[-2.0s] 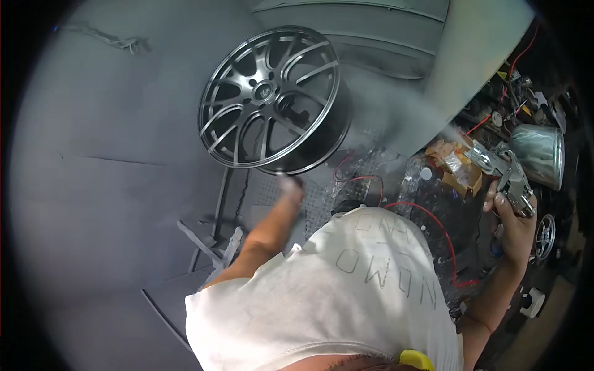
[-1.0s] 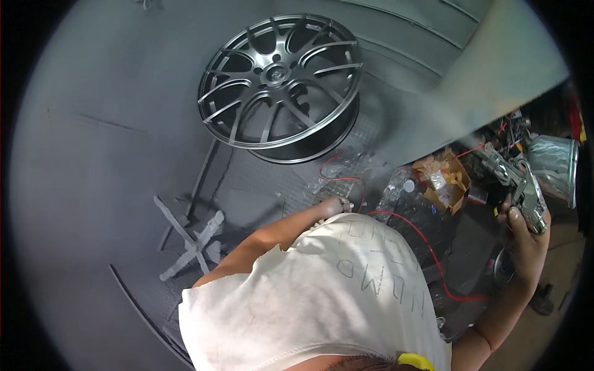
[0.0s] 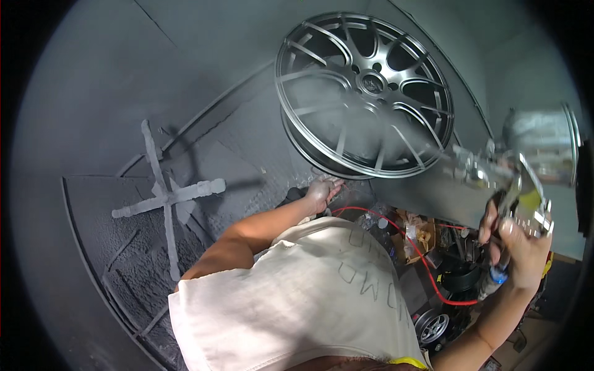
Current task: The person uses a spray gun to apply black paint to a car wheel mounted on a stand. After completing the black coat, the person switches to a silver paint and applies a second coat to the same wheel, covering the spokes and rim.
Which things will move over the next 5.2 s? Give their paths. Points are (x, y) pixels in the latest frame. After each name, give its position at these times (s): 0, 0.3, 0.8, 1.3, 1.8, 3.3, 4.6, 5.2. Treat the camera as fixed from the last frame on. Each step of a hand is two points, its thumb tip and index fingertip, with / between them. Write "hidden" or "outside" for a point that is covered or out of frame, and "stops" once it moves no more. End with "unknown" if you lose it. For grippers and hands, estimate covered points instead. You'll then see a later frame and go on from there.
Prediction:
silver multi-spoke car wheel: (368, 91) (368, 90) (369, 88) (369, 94) (369, 94) (367, 92) (359, 102) (358, 129)
metal spray gun with red air hose: (516, 178) (521, 82) (548, 127) (461, 264) (393, 265) (534, 180) (532, 193) (490, 293)
left hand: (332, 186)/(334, 176) (328, 181)/(334, 176) (330, 183)/(335, 179) (342, 195)/(345, 194) (305, 230)/(298, 224) (322, 176)/(327, 184) (268, 129)/(275, 129) (283, 192)/(290, 194)
right hand: (503, 217)/(503, 183) (511, 96)/(501, 99) (535, 134)/(532, 139) (443, 270)/(451, 255) (379, 266)/(384, 261) (520, 193)/(518, 188) (515, 197)/(514, 196) (464, 298)/(475, 282)

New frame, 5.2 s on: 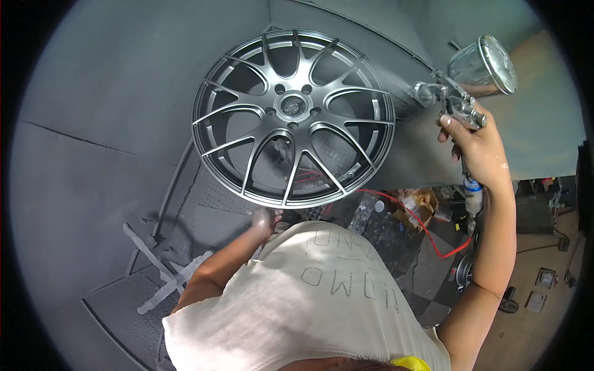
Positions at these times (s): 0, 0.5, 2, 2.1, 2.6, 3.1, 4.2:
silver multi-spoke car wheel: (293, 111) (291, 122) (275, 157) (271, 162) (266, 169) (260, 175) (252, 183)
metal spray gun with red air hose: (459, 97) (463, 147) (418, 229) (406, 250) (401, 272) (412, 262) (448, 267)
left hand: (268, 206)/(275, 205) (233, 196)/(240, 192) (256, 242)/(263, 241) (254, 246)/(262, 244) (210, 228)/(217, 223) (220, 241)/(228, 237) (244, 251)/(253, 251)
right hand: (444, 121)/(441, 107) (445, 177)/(441, 155) (396, 253)/(398, 235) (384, 273)/(387, 249) (374, 292)/(381, 265) (381, 280)/(398, 245) (429, 282)/(431, 276)

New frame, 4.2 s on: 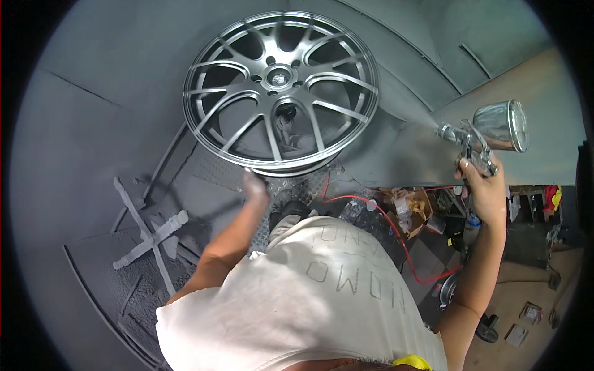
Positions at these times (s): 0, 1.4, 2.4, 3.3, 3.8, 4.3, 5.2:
silver multi-spoke car wheel: (279, 86) (290, 78) (297, 80) (294, 79) stops
metal spray gun with red air hose: (479, 142) (319, 30) (319, 20) (448, 88) (455, 52) (454, 69) (470, 84)
left hand: (251, 168)/(260, 168) (292, 173)/(296, 168) (221, 133)/(229, 133) (309, 174)/(314, 177) (297, 171)/(299, 174) (296, 169)/(299, 172) (243, 159)/(252, 160)
right hand: (463, 159)/(462, 157) (317, 68)/(315, 60) (320, 49)/(308, 31) (444, 117)/(436, 96) (448, 79)/(441, 56) (455, 97)/(446, 77) (461, 109)/(460, 99)

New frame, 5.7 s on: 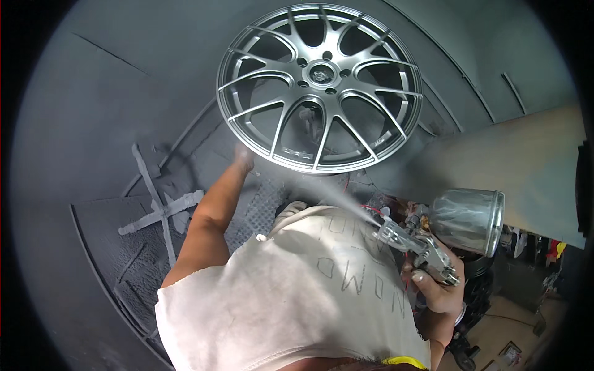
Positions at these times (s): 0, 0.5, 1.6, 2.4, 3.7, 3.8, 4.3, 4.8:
silver multi-spoke car wheel: (320, 82) (320, 79) (321, 80) (322, 79) (337, 83) (331, 82) stops
metal spray gun with red air hose: (432, 246) (476, 226) (476, 233) (483, 226) (367, 57) (350, 42) (474, 56) (474, 173)
left hand: (248, 136)/(254, 134) (297, 167)/(306, 170) (338, 180)/(341, 185) (328, 173)/(331, 176) (264, 138)/(271, 142) (248, 120)/(258, 121) (255, 125)/(259, 122) (318, 179)/(320, 184)
right hand: (417, 275)/(421, 235) (455, 242)/(467, 219) (458, 247)/(470, 222) (463, 239)/(476, 215) (360, 87)/(353, 70) (341, 74)/(338, 62) (459, 73)/(460, 62) (458, 208)/(462, 173)

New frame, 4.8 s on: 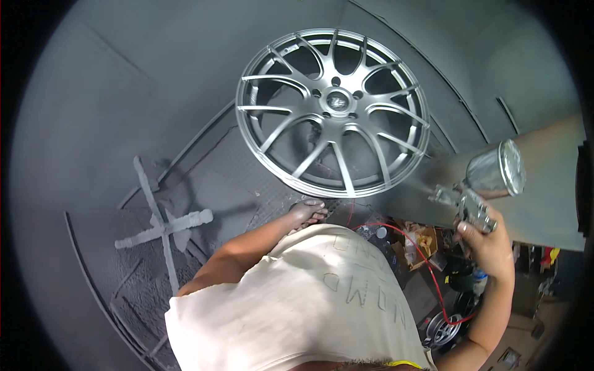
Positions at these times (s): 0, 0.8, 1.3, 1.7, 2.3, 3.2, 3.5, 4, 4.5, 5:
silver multi-spoke car wheel: (335, 108) (336, 109) (336, 108) (340, 110) (351, 115) (341, 110) (342, 113) (339, 109) (342, 110) (353, 114)
metal spray gun with red air hose: (474, 198) (401, 88) (460, 62) (501, 153) (502, 189) (487, 187) (501, 195) (495, 217) (477, 256) (479, 262)
left hand: (321, 203)/(323, 208) (320, 198)/(322, 201) (312, 196)/(314, 198) (261, 160)/(269, 162) (296, 188)/(301, 191) (256, 150)/(266, 152) (284, 181)/(290, 182) (285, 186)/(291, 188) (321, 196)/(328, 198) (354, 230)/(349, 236)
right hand: (460, 230)/(464, 199) (386, 118)/(386, 114) (444, 77)/(444, 74) (488, 169)/(487, 154) (487, 212)/(490, 184) (472, 225)/(476, 185) (485, 219)/(488, 209) (475, 235)/(482, 215) (466, 267)/(473, 249) (469, 272)/(468, 267)

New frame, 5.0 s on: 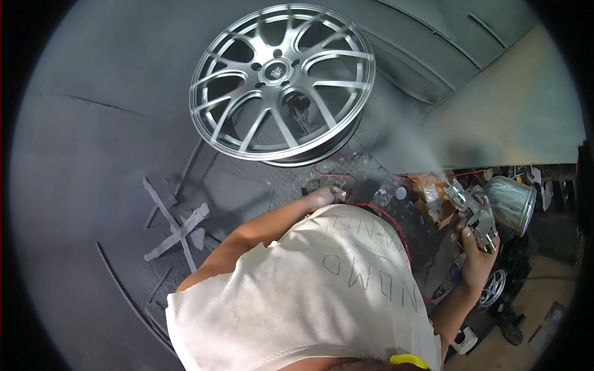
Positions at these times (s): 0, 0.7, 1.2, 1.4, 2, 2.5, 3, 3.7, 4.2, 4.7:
silver multi-spoke car wheel: (279, 80) (292, 75) (303, 63) (297, 66) (293, 69) stops
metal spray gun with red air hose: (482, 212) (468, 218) (377, 191) (279, 68) (263, 66) (483, 3) (472, 196) (428, 33) (437, 162) (404, 201)
left hand: (346, 195)/(344, 202) (348, 187)/(347, 196) (321, 174)/(325, 168) (312, 168)/(318, 163) (312, 168)/(322, 162) (311, 180)/(315, 175) (301, 193)/(304, 189) (280, 189)/(283, 188) (306, 193)/(302, 199) (331, 271)/(325, 275)
right hand: (467, 228)/(468, 221) (458, 240)/(460, 211) (372, 254)/(358, 185) (285, 122)/(275, 77) (255, 108)/(269, 68) (470, 27)/(475, 34) (462, 247)/(460, 183) (420, 83)/(425, 69) (432, 192)/(426, 155) (406, 218)/(401, 201)

